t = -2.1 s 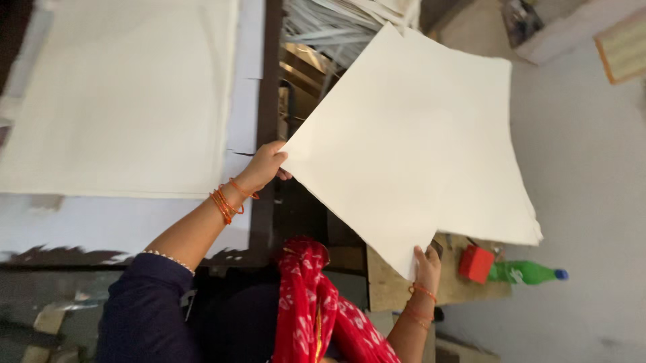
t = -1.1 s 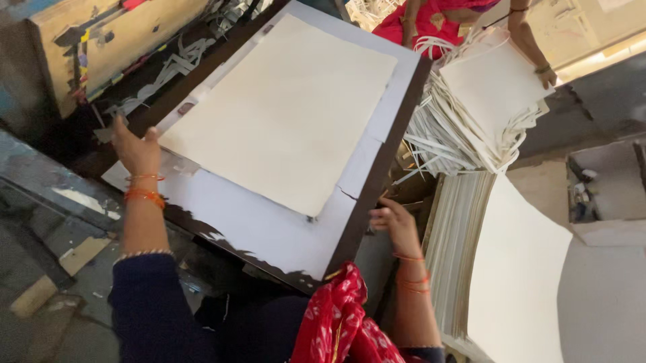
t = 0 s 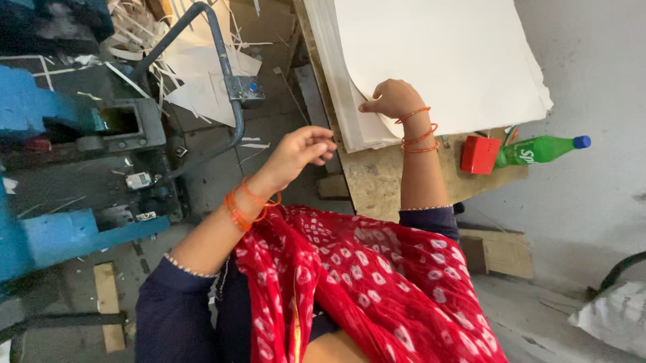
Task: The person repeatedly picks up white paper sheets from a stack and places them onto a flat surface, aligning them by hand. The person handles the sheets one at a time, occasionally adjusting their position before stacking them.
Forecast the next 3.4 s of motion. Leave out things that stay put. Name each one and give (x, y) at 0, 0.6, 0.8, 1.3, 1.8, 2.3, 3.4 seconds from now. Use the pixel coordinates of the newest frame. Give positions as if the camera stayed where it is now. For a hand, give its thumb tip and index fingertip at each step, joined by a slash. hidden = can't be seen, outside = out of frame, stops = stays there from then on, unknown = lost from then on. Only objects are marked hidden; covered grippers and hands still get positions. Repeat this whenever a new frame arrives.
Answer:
white paper sheet: (439, 55) (388, 19) (327, 64) outside outside outside (436, 72)
left hand: (323, 146)/(330, 136) (308, 120)/(314, 105) (220, 126)/(225, 109) outside outside (17, 18)/(11, 18) (286, 81)/(292, 79)
right hand: (361, 110)/(377, 101) (465, 134)/(478, 126) (422, 152)/(424, 137) (235, 42)/(230, 25) (186, 92)/(183, 76) (361, 64)/(361, 37) (455, 176)/(461, 163)

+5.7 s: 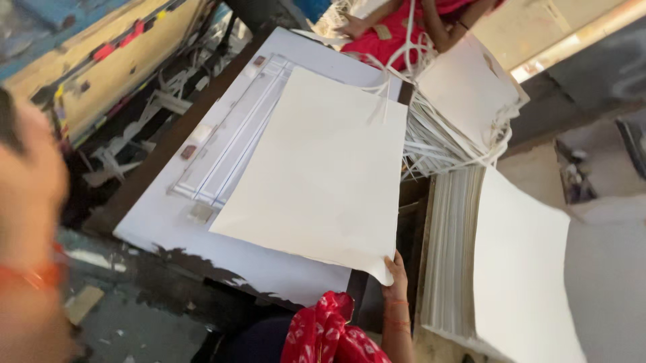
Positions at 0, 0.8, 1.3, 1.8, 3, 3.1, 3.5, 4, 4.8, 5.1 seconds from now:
white paper sheet: (321, 169) (334, 143) (299, 132) (306, 130) (472, 282) stops
white paper sheet: (523, 267) (523, 267) (523, 267) (523, 267) (523, 267) (523, 267) (523, 267) (530, 312) stops
left hand: (102, 158)/(68, 132) (214, 177)/(212, 170) (186, 185)/(180, 181) (175, 174)/(174, 169) (323, 268)/(326, 253) (329, 276)/(332, 259) (327, 278)/(331, 263) (332, 282)/(334, 267) (330, 286)/(330, 271) (328, 286)/(328, 271)
right hand: (385, 255)/(388, 242) (355, 228)/(357, 218) (337, 228)/(343, 214) (331, 235)/(341, 218) (450, 294)/(453, 291) (448, 293)/(453, 291) (446, 292)/(453, 294) (449, 298)/(459, 296) (453, 299)/(460, 302) (443, 299)/(453, 300)

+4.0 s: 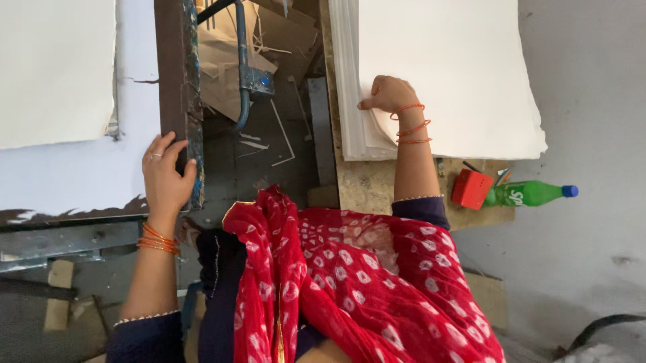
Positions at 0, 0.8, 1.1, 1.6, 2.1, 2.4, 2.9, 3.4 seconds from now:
white paper sheet: (444, 71) (447, 77) (445, 71) (444, 62) (445, 51) (439, 58) stops
left hand: (192, 162)/(183, 144) (191, 167)/(178, 150) (189, 168)/(176, 152) (218, 150)/(214, 135) (363, 112)/(368, 111) (358, 122)/(370, 117) (361, 125)/(373, 121) (374, 124)/(363, 103)
right hand: (362, 108)/(375, 100) (364, 107)/(375, 106) (356, 113)/(369, 108) (357, 103)/(365, 104) (353, 96)/(360, 98) (353, 99)/(364, 102) stops

